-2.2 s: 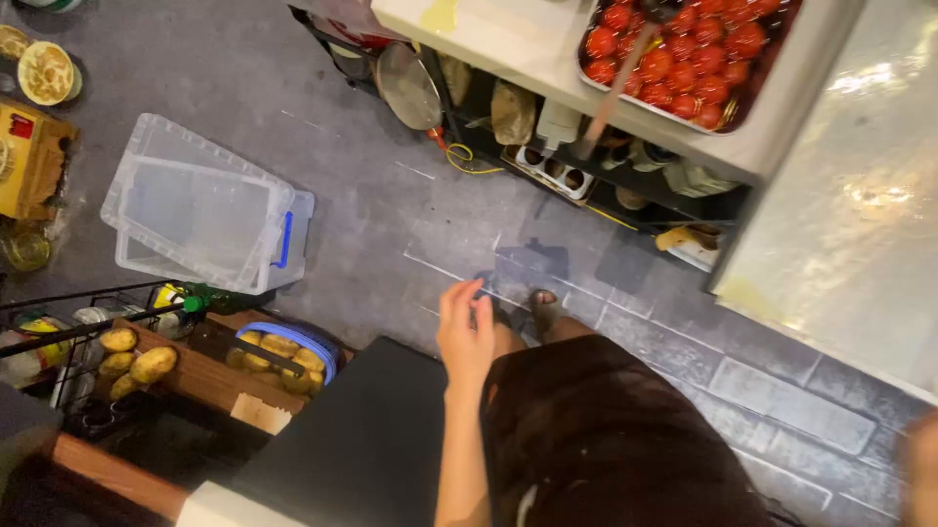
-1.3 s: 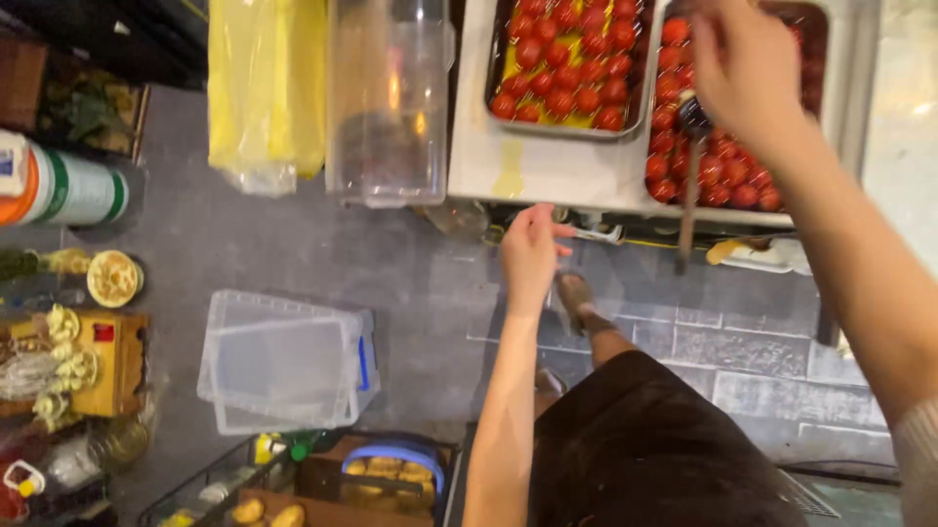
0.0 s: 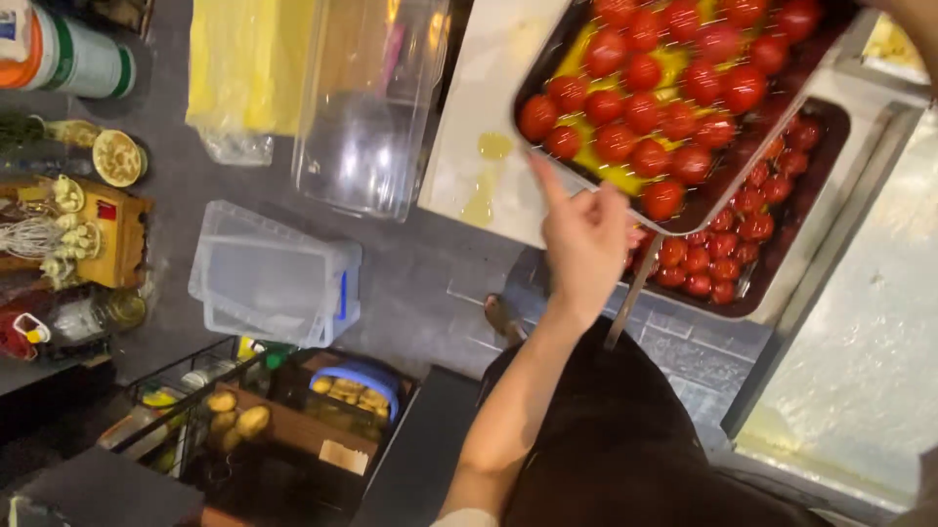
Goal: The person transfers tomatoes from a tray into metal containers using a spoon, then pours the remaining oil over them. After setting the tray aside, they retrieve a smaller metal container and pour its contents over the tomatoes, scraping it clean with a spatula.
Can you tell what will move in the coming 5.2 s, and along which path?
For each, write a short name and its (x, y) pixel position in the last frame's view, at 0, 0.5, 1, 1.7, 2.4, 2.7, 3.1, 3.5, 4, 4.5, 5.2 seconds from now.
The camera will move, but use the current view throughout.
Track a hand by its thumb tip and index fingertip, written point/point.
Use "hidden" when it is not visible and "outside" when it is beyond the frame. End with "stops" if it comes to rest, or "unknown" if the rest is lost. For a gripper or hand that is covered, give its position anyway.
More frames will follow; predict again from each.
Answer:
metal tray of cherry tomatoes in yellow oil, loosely filled: (674, 91) (817, 178) (823, 186) (881, 226) (755, 268) (764, 280) (760, 282) (751, 282) (760, 291) (725, 281) (702, 292)
left hand: (611, 191)/(528, 155) (714, 243)/(628, 175) (727, 260)/(655, 187) (815, 285)/(751, 193) (609, 305)/(574, 206) (608, 313)/(584, 215) (607, 306)/(593, 214) (621, 309)/(605, 229) (636, 313)/(615, 239) (570, 360)/(537, 364) (532, 374)/(515, 388)

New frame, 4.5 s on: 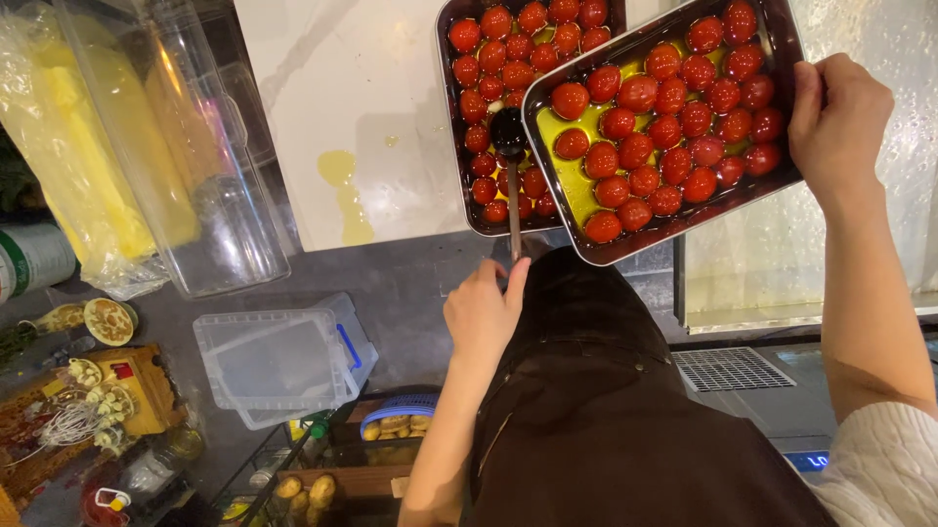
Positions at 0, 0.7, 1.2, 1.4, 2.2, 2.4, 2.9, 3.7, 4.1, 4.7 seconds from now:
metal tray of cherry tomatoes in yellow oil, loosely filled: (664, 126) (640, 152) (633, 150) (635, 134) (615, 118) (610, 117) (607, 116) (624, 126) (634, 135) (615, 137)
left hand: (523, 262)/(498, 276) (493, 286)/(486, 304) (498, 280)/(482, 287) (550, 255)/(527, 264) (544, 242)/(529, 266) (543, 240)/(528, 264) (552, 241)/(536, 267) (555, 244)/(539, 268) (551, 240)/(533, 263) (527, 238)/(510, 258)
right hand: (811, 80)/(817, 103) (798, 113)/(802, 127) (785, 117)/(789, 131) (787, 111)/(791, 125) (758, 42)/(761, 62) (752, 34)/(758, 55) (746, 22)/(755, 43) (769, 60)/(770, 78) (783, 93)/(782, 111) (767, 98)/(762, 112)

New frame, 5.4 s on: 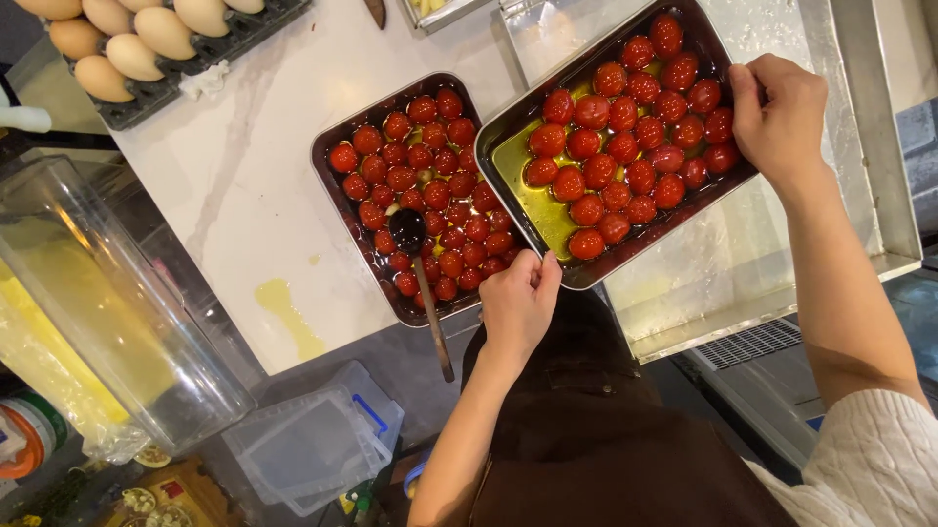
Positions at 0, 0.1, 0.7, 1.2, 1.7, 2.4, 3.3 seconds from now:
metal tray of cherry tomatoes in yellow oil, loosely filled: (616, 143) (616, 143) (614, 149) (595, 153) (577, 160) (571, 166) (585, 162)
left hand: (554, 255)/(539, 281) (554, 255)/(539, 281) (552, 262)/(539, 287) (533, 271)/(520, 297) (518, 279)/(507, 308) (513, 287)/(503, 317) (524, 283)/(515, 307)
right hand: (747, 84)/(747, 94) (748, 85)/(748, 97) (745, 95)/(743, 104) (729, 92)/(729, 108) (712, 97)/(714, 111) (702, 85)/(707, 105) (713, 100)/(712, 115)

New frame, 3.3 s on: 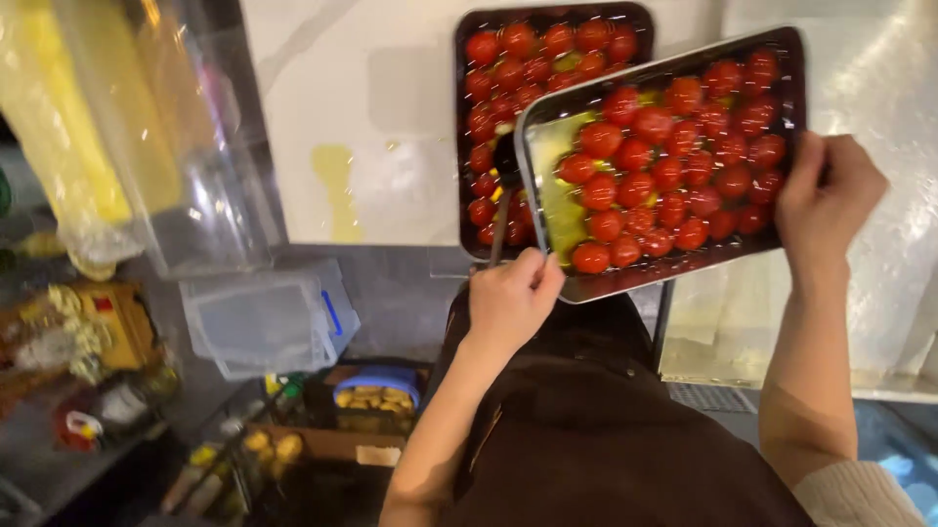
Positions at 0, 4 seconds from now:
left hand: (554, 260)/(535, 279) outside

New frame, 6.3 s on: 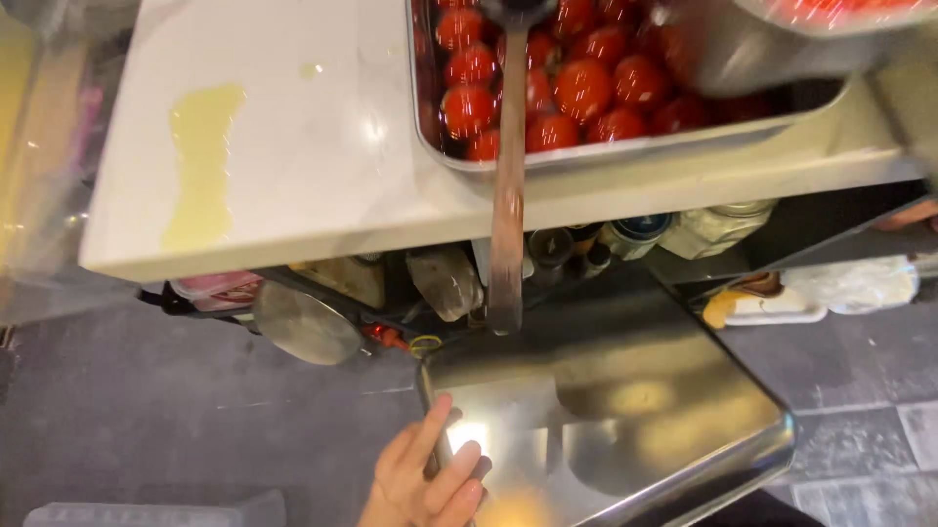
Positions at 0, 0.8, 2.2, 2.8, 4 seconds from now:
empty stainless steel tray: (601, 417) hidden outside outside outside

